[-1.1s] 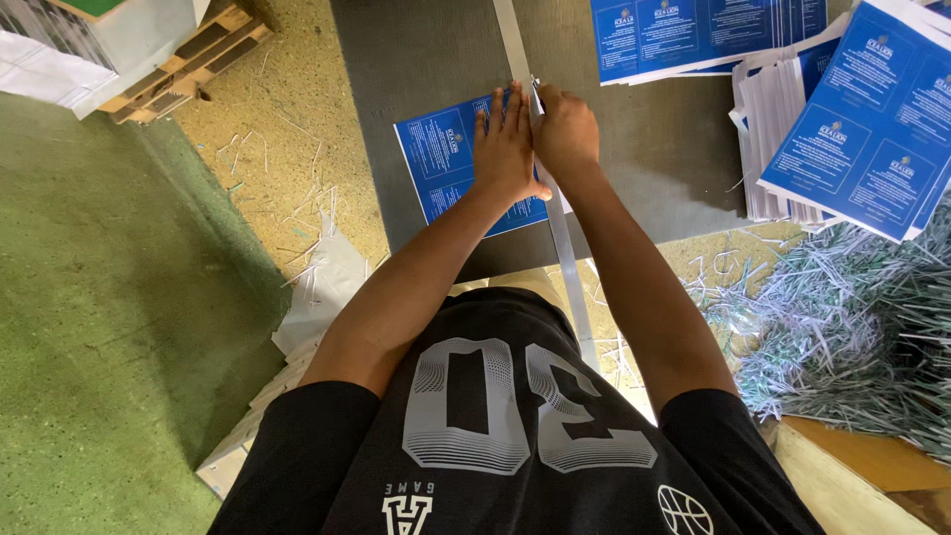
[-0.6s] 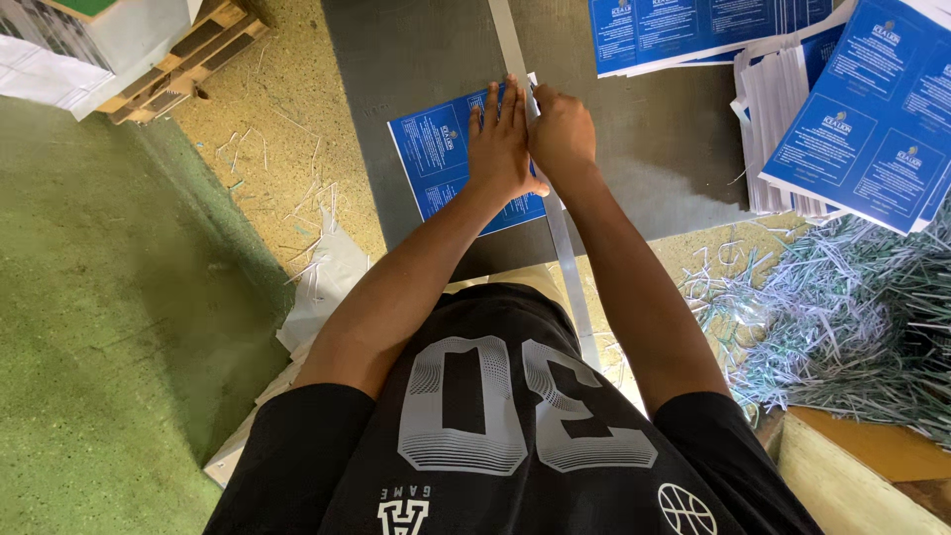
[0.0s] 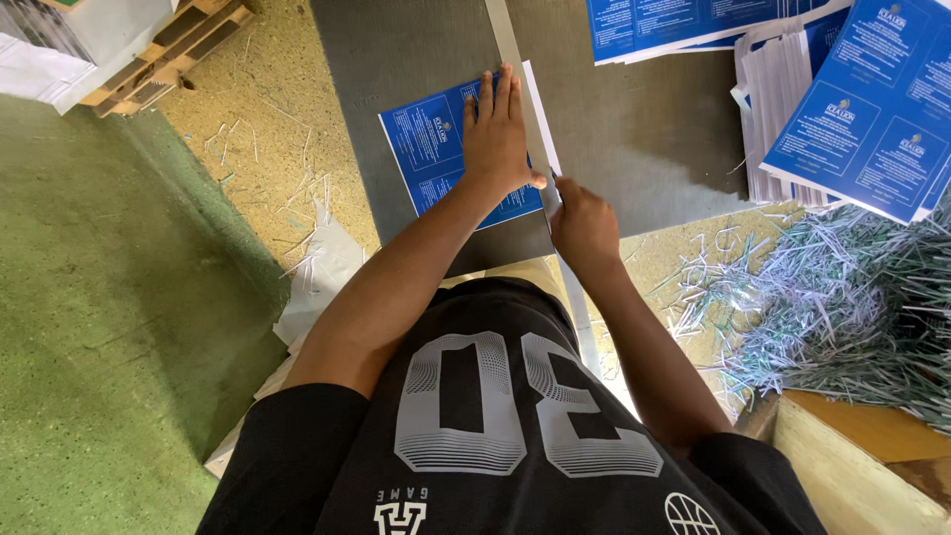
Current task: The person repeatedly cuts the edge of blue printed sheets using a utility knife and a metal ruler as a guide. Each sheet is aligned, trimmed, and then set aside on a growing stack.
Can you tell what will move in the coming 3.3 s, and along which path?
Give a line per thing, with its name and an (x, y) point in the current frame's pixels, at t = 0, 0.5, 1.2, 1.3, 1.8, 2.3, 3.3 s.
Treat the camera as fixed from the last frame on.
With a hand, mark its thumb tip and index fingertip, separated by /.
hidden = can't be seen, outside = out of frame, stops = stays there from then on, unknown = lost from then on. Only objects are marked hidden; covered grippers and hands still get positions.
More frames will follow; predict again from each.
utility knife: (556, 181) (578, 241) (563, 257) (571, 263) (634, 319) (730, 358) (767, 379)
long metal ruler: (541, 171) (545, 180) (524, 163) (532, 169) (613, 172) (807, 227) (903, 258)
blue printed sheet: (459, 155) (459, 155) (459, 155) (454, 182) (432, 121) outside outside
white paper strip: (542, 119) (565, 151) (613, 264) stops
left hand: (551, 185)/(515, 76) (549, 184)/(515, 79) (531, 194)/(496, 100) (493, 165)/(446, 79) (384, 122)/(363, 104) outside (741, 158)/(843, 163)
right hand: (574, 211)/(558, 189) (590, 257)/(576, 233) (558, 267)/(575, 269) (565, 271)/(580, 275) (626, 309)/(638, 321) (726, 346)/(730, 367) (758, 361)/(758, 380)

